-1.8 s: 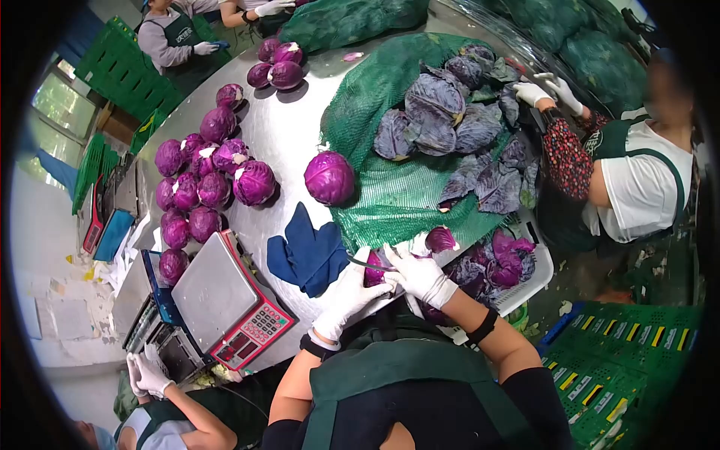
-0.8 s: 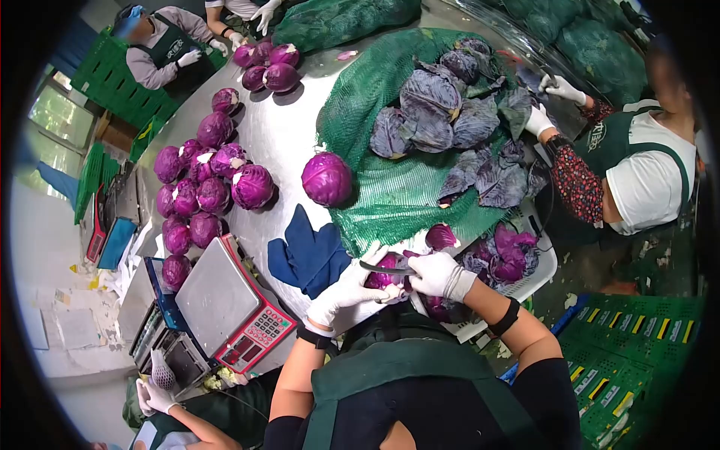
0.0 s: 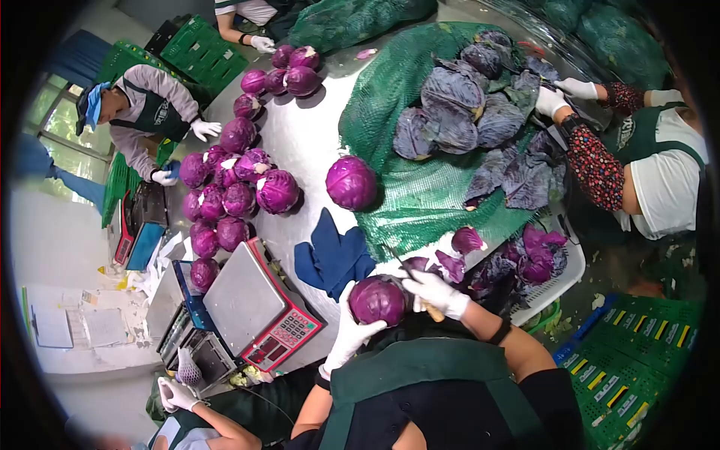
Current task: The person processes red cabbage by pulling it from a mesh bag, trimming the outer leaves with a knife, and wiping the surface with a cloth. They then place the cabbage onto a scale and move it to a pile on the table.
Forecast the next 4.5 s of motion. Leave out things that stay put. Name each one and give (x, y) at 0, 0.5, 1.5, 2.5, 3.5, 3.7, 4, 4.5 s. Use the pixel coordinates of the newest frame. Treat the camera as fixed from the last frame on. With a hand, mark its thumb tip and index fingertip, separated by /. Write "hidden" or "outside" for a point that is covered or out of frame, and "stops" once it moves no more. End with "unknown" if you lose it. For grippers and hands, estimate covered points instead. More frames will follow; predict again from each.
curved knife with wooden handle: (414, 281) (416, 264) (396, 258) (411, 240) (429, 230) (436, 231) (494, 95) hidden
trimmed red cabbage: (377, 301) (378, 292) (354, 292) (307, 244) (262, 166) stops
trimmed red cabbage: (351, 182) (351, 182) (351, 182) (351, 182) (328, 190) (293, 196) (260, 169) (259, 206)
red cabbage with outer leaves: (452, 107) (452, 107) (452, 107) (452, 107) (452, 107) (452, 107) (452, 107) (460, 124)
left hand: (387, 327)/(352, 284) (337, 294)/(367, 277) (389, 312)/(377, 285) (286, 254)/(304, 234) (312, 191)/(314, 180) (273, 211)/(285, 194) (243, 185)/(267, 173) (408, 130)/(413, 128)
right hand: (405, 282)/(399, 278) (400, 296)/(397, 260) (380, 283)/(372, 259) (403, 268)/(400, 248) (420, 242)/(414, 230) (429, 240)/(422, 227) (473, 107)/(480, 91) (474, 135)/(497, 105)

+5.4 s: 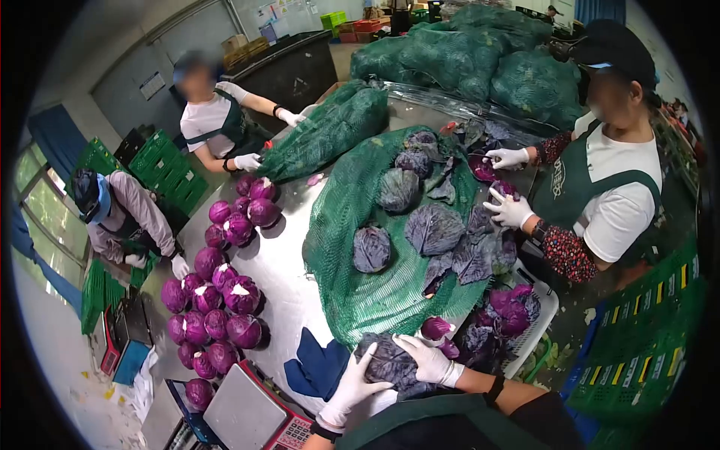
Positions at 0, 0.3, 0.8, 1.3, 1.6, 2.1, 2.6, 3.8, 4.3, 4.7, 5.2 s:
curved knife with wooden handle: hidden (418, 318) (419, 339) (419, 360) (422, 357) (413, 356) hidden (380, 333) hidden hidden hidden
red cabbage with outer leaves: (391, 365) (401, 352) (393, 366) (392, 361) (400, 357) (358, 384) (373, 374) (368, 379) (371, 377) (381, 378) (371, 382)
round purple cabbage piece: hidden hidden hidden hidden hidden hidden hidden (383, 355) (434, 330) stops
large blue-purple cabbage leaf: hidden (400, 336) (426, 311) (430, 316) (430, 316) (430, 316) (430, 316) (430, 316) hidden hidden hidden
left hand: (392, 383)/(377, 343) (408, 359)/(366, 323) (405, 383)/(365, 352) (407, 371)/(366, 344) (413, 366)/(379, 339) (352, 394)/(329, 374) (375, 380)/(350, 351) (358, 393)/(348, 364) (367, 391)/(347, 362) (389, 385)/(355, 365) (373, 395)/(345, 381)
right hand: (409, 366)/(396, 337) (409, 331)/(406, 320) (455, 326)/(453, 307) (423, 371)/(426, 367) (425, 367)/(428, 363) (419, 370)/(424, 366) (376, 368)/(375, 357) (391, 328)/(392, 325) (418, 354)/(413, 346) (398, 372)/(394, 355) (396, 374)/(400, 359)

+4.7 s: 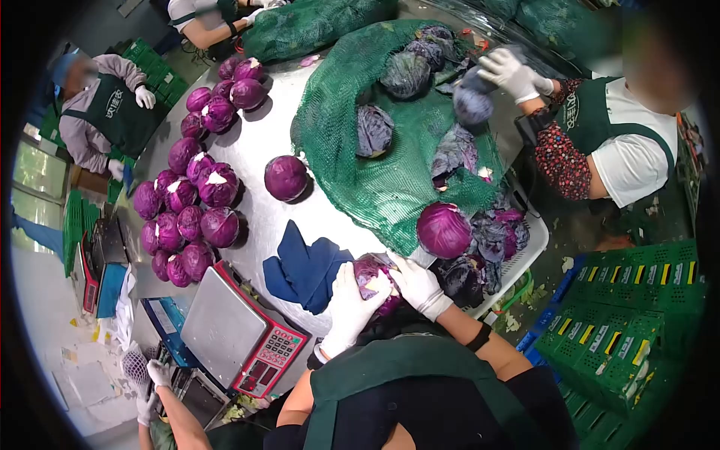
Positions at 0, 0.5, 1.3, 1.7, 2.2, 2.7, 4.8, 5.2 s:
curved knife with wooden handle: hidden hidden hidden hidden hidden hidden (412, 242) (411, 147)
red cabbage with outer leaves: (375, 281) (363, 286) (380, 285) (382, 281) (373, 266) (351, 254) (165, 240) (165, 240)
trimmed red cabbage: (286, 178) (286, 178) (286, 178) (286, 178) (286, 178) (286, 178) (226, 193) (177, 189)
left hand: (385, 290)/(348, 264) (366, 302)/(334, 283) (379, 305)/(358, 270) (367, 285)/(357, 263) (346, 256)/(344, 246) (337, 248)/(322, 238) (198, 207)/(215, 190) (193, 203)/(214, 183)
right hand: (394, 276)/(392, 255) (394, 277)/(400, 260) (398, 273)/(401, 261) (402, 274)/(403, 254) (418, 281)/(417, 260) (440, 268)/(440, 248) (409, 251)/(401, 247) (395, 153)/(395, 144)

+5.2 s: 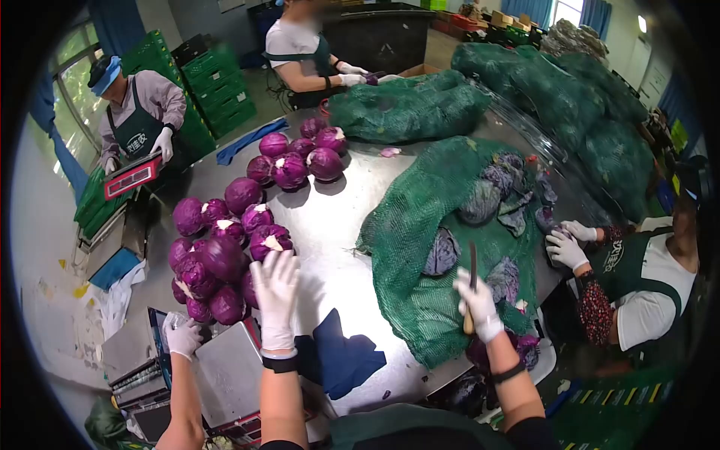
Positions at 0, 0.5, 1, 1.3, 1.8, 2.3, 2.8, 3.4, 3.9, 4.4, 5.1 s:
curved knife with wooden handle: (472, 281) (477, 276) (481, 272) (509, 298) (476, 329) (459, 352) (444, 371) hidden hidden (450, 354) (404, 363)
red cabbage with outer leaves: (441, 252) (435, 268) (449, 293) (458, 332) (427, 355) (409, 370) (425, 365) (404, 368) (387, 383) (400, 383) (394, 376)
round purple cabbage piece: (484, 351) (484, 351) (484, 351) (492, 352) (508, 354) (487, 372) hidden hidden hidden hidden hidden
left hand: (254, 265)/(280, 252) (409, 269)/(400, 263) (442, 293)/(432, 271) (444, 334)/(439, 308) (443, 381)/(432, 342) (423, 390)/(420, 356) (452, 390)/(430, 367) (417, 401)/(411, 371) (393, 402)/(368, 369) (404, 397)/(389, 368) (410, 384)/(379, 361)
right hand: (459, 285)/(458, 273) (442, 292)/(441, 285) (474, 279)/(474, 281) (499, 310)/(501, 314) (468, 340)/(467, 339) (507, 360)/(517, 349) (442, 387)/(448, 384) (444, 386)/(449, 363) (495, 386)/(493, 381) (449, 366)/(447, 365) (414, 379)/(420, 360)

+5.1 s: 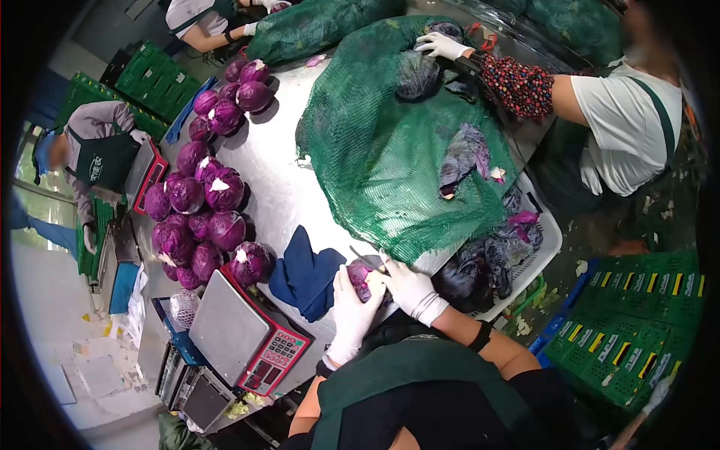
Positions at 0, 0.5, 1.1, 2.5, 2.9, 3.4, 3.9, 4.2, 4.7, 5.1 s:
curved knife with wooden handle: (369, 263) hidden hidden (411, 273) (385, 276) (450, 240) (488, 239) (507, 238) (428, 98) (416, 121)
red cabbage with outer leaves: (367, 280) (371, 286) (373, 290) (362, 292) (375, 293) (393, 292) (467, 285) (488, 266) hidden hidden
green mesh bag: (394, 141) (394, 141) (394, 141) (394, 141) (394, 141) (394, 141) (394, 141) (394, 141) (397, 136) (382, 110)
left hand: (380, 285)/(341, 266) (375, 304)/(343, 274) (365, 315)/(346, 274) (365, 309)/(340, 268) (382, 311)/(360, 266) (374, 308)/(376, 261) (445, 265)/(452, 262) (442, 264)/(447, 254) (378, 156)/(355, 142) (288, 137)/(277, 138)
right hand: (384, 279)/(386, 256) (406, 260)/(407, 236) (388, 273)/(393, 264) (417, 272)/(413, 252) (398, 288)/(403, 272) (444, 258)/(436, 254) (523, 270)/(529, 249) (502, 256)/(506, 243) (414, 115)/(408, 108) (343, 114)/(347, 100)

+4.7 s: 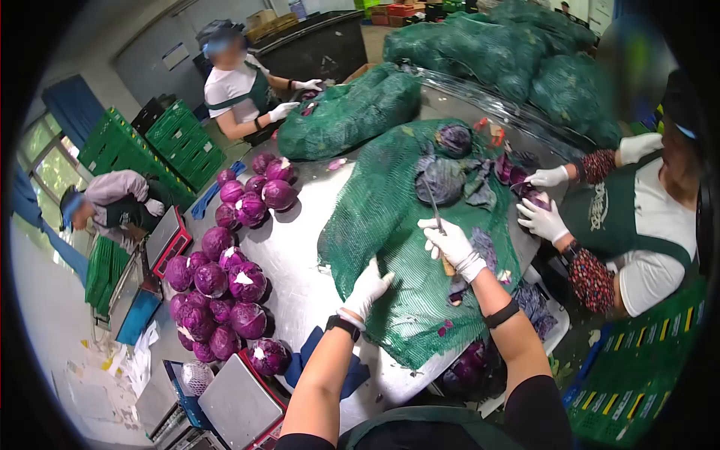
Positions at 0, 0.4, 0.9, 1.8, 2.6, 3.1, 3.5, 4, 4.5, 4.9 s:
curved knife with wooden handle: (438, 219) (427, 239) (416, 259) (459, 324) hidden hidden (469, 316) (455, 331) (442, 345) (438, 341)
red cabbage with outer leaves: hidden (342, 232) (378, 254) (425, 301) (410, 343) (401, 349) (420, 329) (400, 359) (412, 344) (412, 339)
green mesh bag: (411, 247) (398, 221) (397, 227) (423, 246) stops
grey-green cabbage leaf: hidden hidden hidden hidden (445, 335) (441, 357) (437, 342) (464, 316) (478, 319) (478, 319)
left hand: (392, 269)/(372, 254) (311, 243)/(300, 241) (308, 251)/(305, 250) (422, 317)/(401, 280) (428, 351)/(403, 320) (425, 368)/(405, 331) (447, 360)/(428, 319) (406, 385)/(385, 346) (430, 361)/(397, 335) (424, 359)/(394, 333)
right hand: (425, 237)/(420, 229) (362, 231)/(366, 216) (400, 264)/(400, 264) (439, 326)/(452, 309) (454, 354)/(454, 345) (448, 349)/(466, 310) (451, 335)/(460, 325) (487, 308)/(494, 299) (440, 365)/(446, 362) (434, 363)/(437, 356)

